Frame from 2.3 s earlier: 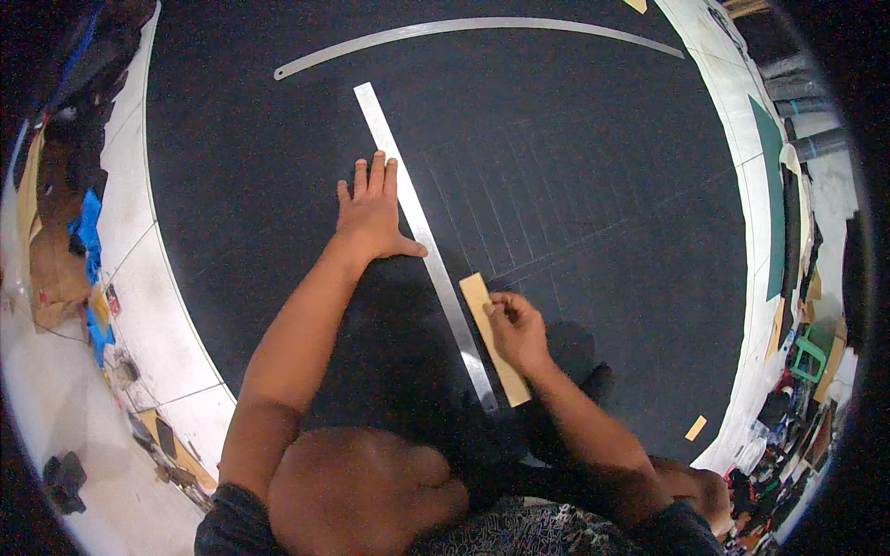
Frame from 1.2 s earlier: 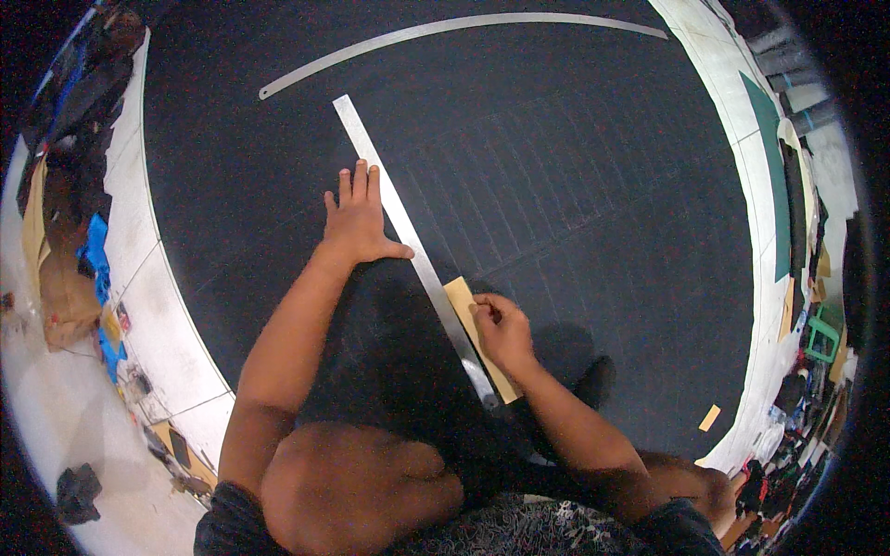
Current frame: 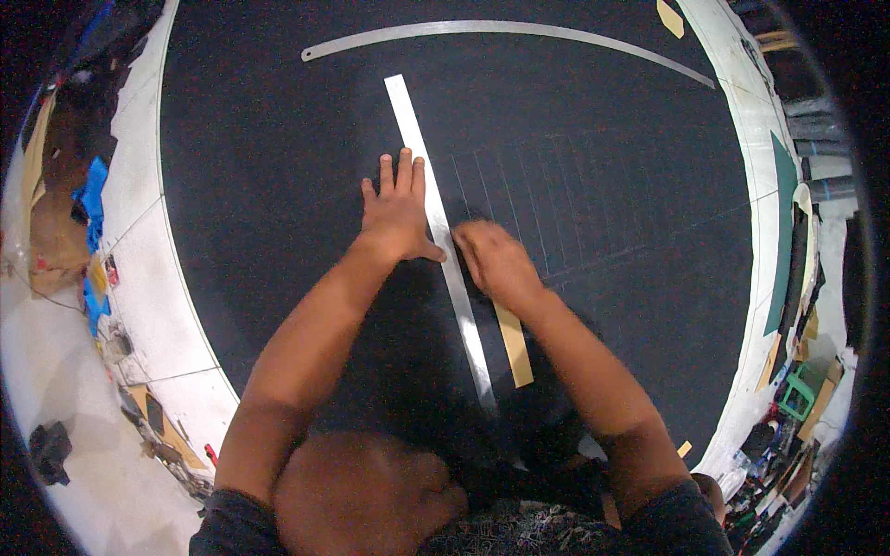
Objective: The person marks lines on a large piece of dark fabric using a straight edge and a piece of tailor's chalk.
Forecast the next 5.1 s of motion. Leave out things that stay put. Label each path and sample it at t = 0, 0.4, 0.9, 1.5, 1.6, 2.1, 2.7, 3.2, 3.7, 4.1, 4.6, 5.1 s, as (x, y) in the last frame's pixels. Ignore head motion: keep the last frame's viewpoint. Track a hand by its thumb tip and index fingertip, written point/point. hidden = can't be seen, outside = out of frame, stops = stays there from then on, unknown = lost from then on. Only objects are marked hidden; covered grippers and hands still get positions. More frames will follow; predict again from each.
straight metal ruler: (442, 238) (447, 244) (445, 244) (446, 245) (442, 246) (420, 245) (425, 245) stops
tan cardboard spacer strip: (512, 332) (512, 332) (512, 332) (512, 332) (512, 332) (504, 318) (447, 241) (450, 241) (469, 273) (484, 357) (481, 362) (509, 339)
small tailor's chalk: (469, 258) (474, 298) (471, 288) hidden hidden hidden (453, 193) (455, 190) (487, 219) (495, 314) (488, 321) (542, 268)
left hand: (437, 260)/(416, 159) (437, 258)/(418, 156) (435, 258)/(415, 157) (439, 256)/(413, 155) (437, 253)/(411, 154) (412, 257)/(389, 161) (414, 261)/(396, 165) stops
right hand: (463, 246)/(460, 233) (485, 308)/(482, 299) (479, 296)/(476, 287) (524, 241)/(516, 238) (524, 277)/(526, 270) (493, 283)/(507, 275) (437, 196)/(447, 193) (437, 197)/(448, 192) (464, 222)/(472, 219) (479, 316)/(482, 308) (474, 320)/(477, 314) (528, 271)/(529, 273)

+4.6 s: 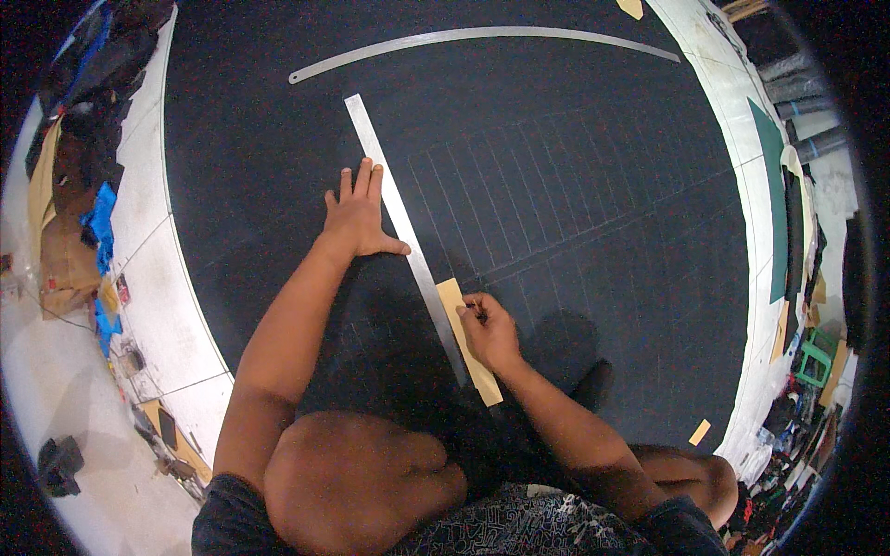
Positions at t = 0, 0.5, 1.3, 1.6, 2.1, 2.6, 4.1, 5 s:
straight metal ruler: (412, 239) (411, 239) (411, 239) (407, 242) (411, 241) (415, 240) (390, 259) (390, 259)
tan cardboard spacer strip: (467, 343) (494, 317) stops
small tailor's chalk: (476, 309) (519, 249) (395, 165) (413, 212) (441, 290) hidden hidden (540, 243)
right hand: (461, 308)/(465, 303) (505, 253)/(509, 257) (399, 165)/(399, 159) (429, 256)/(425, 248) (450, 295)/(447, 288) (409, 185)/(407, 177) (416, 253)/(421, 245) (543, 254)/(550, 239)

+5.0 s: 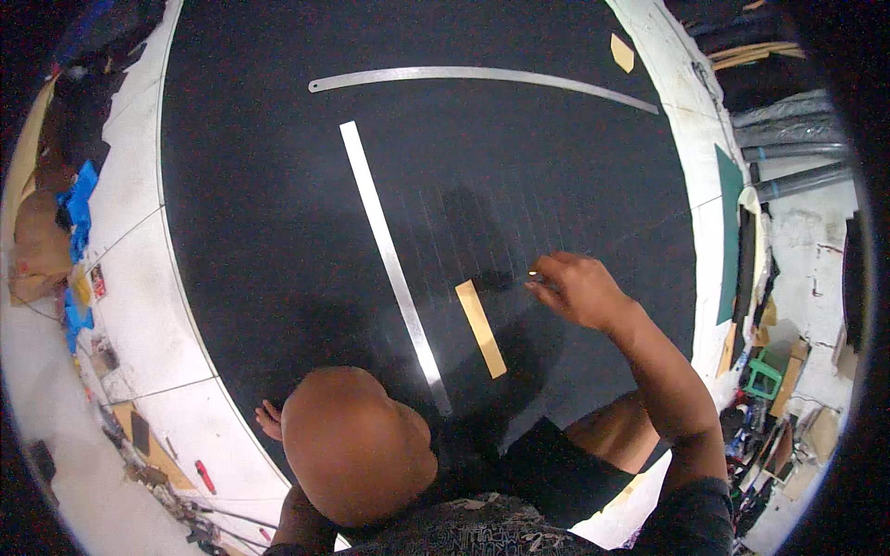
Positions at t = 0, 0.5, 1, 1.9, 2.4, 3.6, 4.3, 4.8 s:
tan cardboard spacer strip: (481, 328) (481, 328) (481, 328) (481, 328) (478, 324) (406, 261) stops
small tailor's chalk: (533, 274) (483, 259) (449, 285) (483, 257) hidden (416, 225) stops
left hand: (295, 401)/(266, 401) (251, 402)/(222, 387) (212, 397)/(181, 370) (319, 295)/(303, 250) (372, 266)/(352, 200) (384, 272)/(367, 200) stops
right hand: (535, 284)/(541, 271) (485, 283)/(487, 269) (460, 308)/(455, 287) (484, 267)/(492, 260) (463, 311)/(483, 301) (404, 225)/(412, 219) stops

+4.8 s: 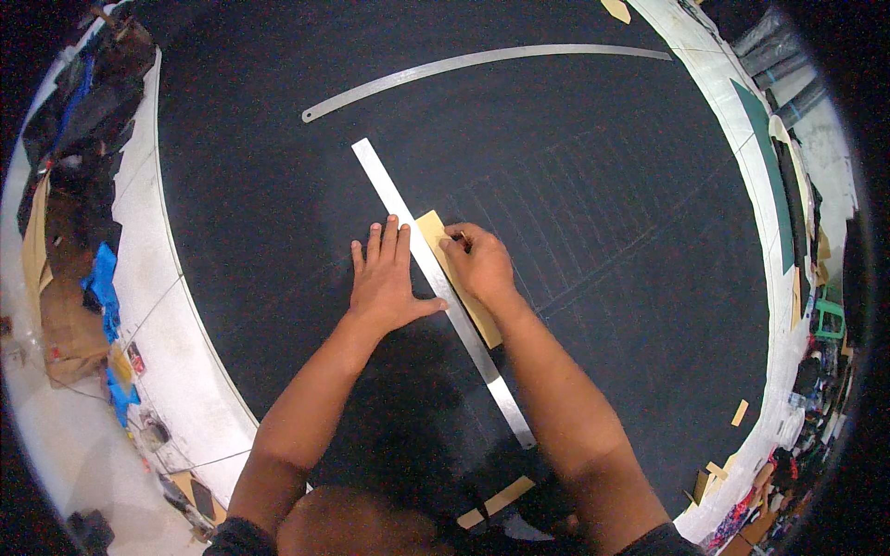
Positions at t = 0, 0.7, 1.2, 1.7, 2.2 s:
tan cardboard spacer strip: (459, 281) (512, 385) (509, 384) (513, 382) hidden
small tailor's chalk: (459, 239) (520, 353) (516, 351) (496, 301) (471, 242)
right hand: (445, 242)/(450, 231) (507, 356)/(509, 346) (505, 353)/(506, 343) (510, 350)/(514, 340) (485, 244)/(479, 242)

